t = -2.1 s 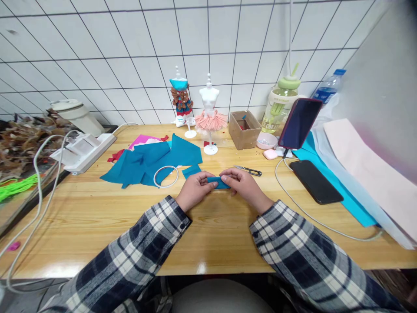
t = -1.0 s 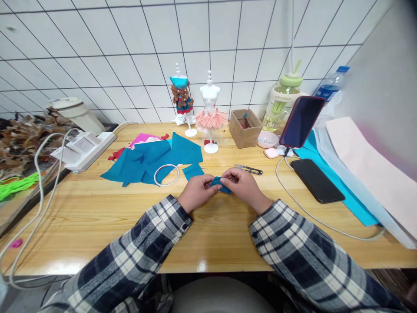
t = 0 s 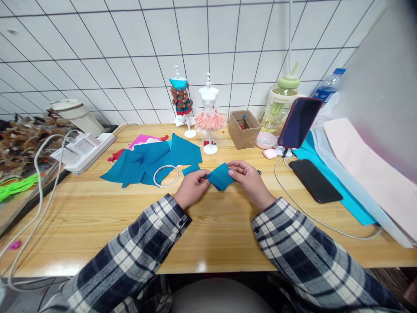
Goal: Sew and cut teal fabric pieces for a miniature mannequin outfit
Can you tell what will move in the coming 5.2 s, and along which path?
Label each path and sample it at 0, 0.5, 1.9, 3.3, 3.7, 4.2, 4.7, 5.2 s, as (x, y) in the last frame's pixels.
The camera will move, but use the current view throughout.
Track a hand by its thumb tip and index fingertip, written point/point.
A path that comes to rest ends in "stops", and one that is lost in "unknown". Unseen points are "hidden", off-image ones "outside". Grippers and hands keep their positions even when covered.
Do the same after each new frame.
folded teal fabric piece: (221, 177) (226, 191) (221, 188) (218, 182) (220, 184) (215, 178) (217, 176) (218, 184)
left hand: (215, 180)/(216, 180) (227, 194)/(229, 191) (217, 177)/(223, 180) (214, 177)/(217, 173) (216, 175)/(223, 178) (216, 176)/(219, 174) (216, 177)/(219, 174) (214, 175)/(217, 180)
right hand: (229, 172)/(228, 165) (232, 172)/(228, 161) (231, 179)/(226, 162) (223, 178)/(221, 176) (232, 176)/(222, 176) (218, 180)/(218, 178) (220, 182)/(220, 177) (226, 182)/(220, 180)

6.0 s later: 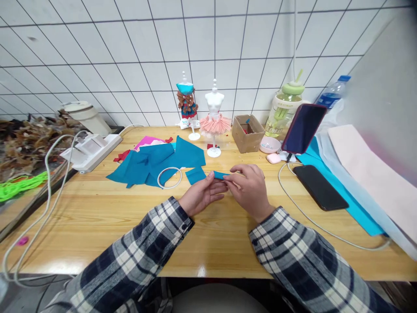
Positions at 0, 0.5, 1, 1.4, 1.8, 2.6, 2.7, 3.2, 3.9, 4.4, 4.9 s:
folded teal fabric piece: (220, 177) (217, 175) (221, 177) (213, 172) (206, 169) (209, 169) (211, 170) (211, 170) (209, 170) (213, 172) (214, 173)
black thread snips: (253, 175) (253, 175) (253, 175) (244, 172) (233, 174) (217, 191) (217, 191) (218, 190) (220, 184) stops
left hand: (214, 172)/(224, 180) (212, 173)/(217, 175) (222, 181)/(221, 181) (216, 177)/(213, 179) (209, 171)/(204, 176) (212, 173)/(210, 176) (213, 173)/(210, 177) (213, 173)/(209, 177) (212, 173)/(208, 176) (217, 177)/(215, 179) (218, 178)/(215, 180)
right hand: (228, 179)/(226, 179) (226, 176)/(225, 183) (225, 178)/(226, 181) (242, 172)/(245, 166) (232, 177)/(234, 178) (214, 190)/(216, 195) (214, 189)/(216, 195) (215, 188)/(216, 194) (224, 182)/(221, 193) stops

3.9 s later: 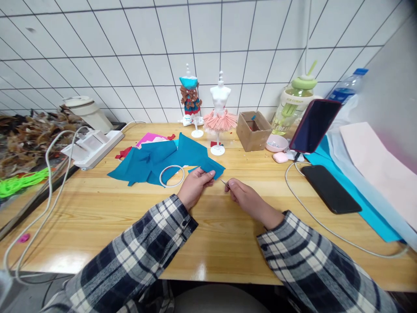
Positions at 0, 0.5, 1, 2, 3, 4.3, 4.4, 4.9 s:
left hand: (217, 172)/(213, 175) (223, 176)/(219, 178) (224, 177)/(220, 180) (224, 179)/(222, 179) (221, 173)/(218, 177) (220, 173)/(219, 175) (219, 173)/(218, 174) (222, 176)/(221, 176)

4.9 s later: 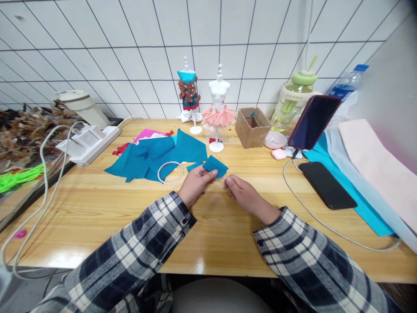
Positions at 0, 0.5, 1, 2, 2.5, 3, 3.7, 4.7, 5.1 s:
black thread snips: (227, 183) (227, 182) (226, 182) (238, 177) (231, 175) (224, 182) stops
right hand: (227, 178)/(226, 189) (226, 179)/(227, 190) (225, 180)/(229, 191) (224, 179)/(227, 183) (228, 178)/(225, 179) (222, 181)/(224, 188) (222, 182)/(223, 189) (226, 178)/(227, 189) (226, 179)/(228, 190)

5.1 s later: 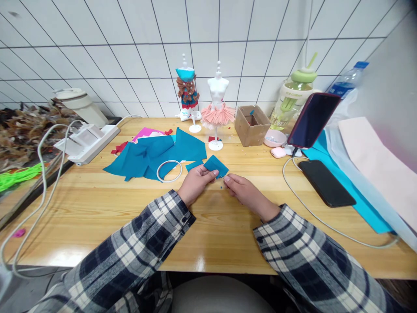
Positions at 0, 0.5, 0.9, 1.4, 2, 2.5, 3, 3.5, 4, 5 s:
black thread snips: (225, 181) (226, 181) (223, 180) (223, 180) (223, 179) (224, 181) (224, 180) (225, 180) (225, 180) (240, 173)
left hand: (221, 172)/(219, 173) (221, 173)/(220, 174) (218, 170)/(215, 173) (219, 170)/(218, 173) (219, 170)/(217, 172) (217, 168)/(211, 173) (219, 171)/(216, 174) (220, 172)/(217, 175) (220, 172)/(218, 174) (226, 174)/(224, 172)
right hand: (225, 177)/(227, 188) (224, 178)/(229, 188) (224, 178)/(227, 188) (223, 178)/(225, 188) (222, 178)/(226, 189) (225, 176)/(225, 188) (225, 176)/(225, 187) (224, 177)/(227, 187) (225, 177)/(228, 188) (224, 177)/(227, 179)

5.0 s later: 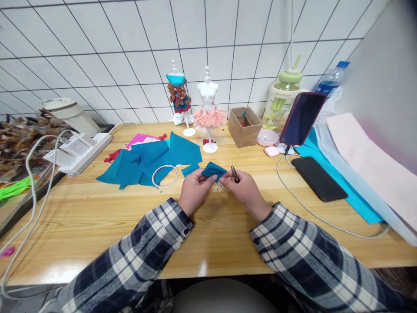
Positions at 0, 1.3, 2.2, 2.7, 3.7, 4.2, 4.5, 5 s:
black thread snips: (235, 175) (236, 174) (220, 193) (221, 192) (220, 184) stops
left hand: (221, 177)/(219, 174) (214, 172)/(213, 173) (210, 169)/(209, 174) (211, 170)/(209, 175) (213, 171)/(212, 172) stops
right hand: (220, 179)/(223, 181) (227, 171)/(225, 174) (213, 187)/(215, 192) (213, 187)/(214, 193) (222, 178)/(222, 191) stops

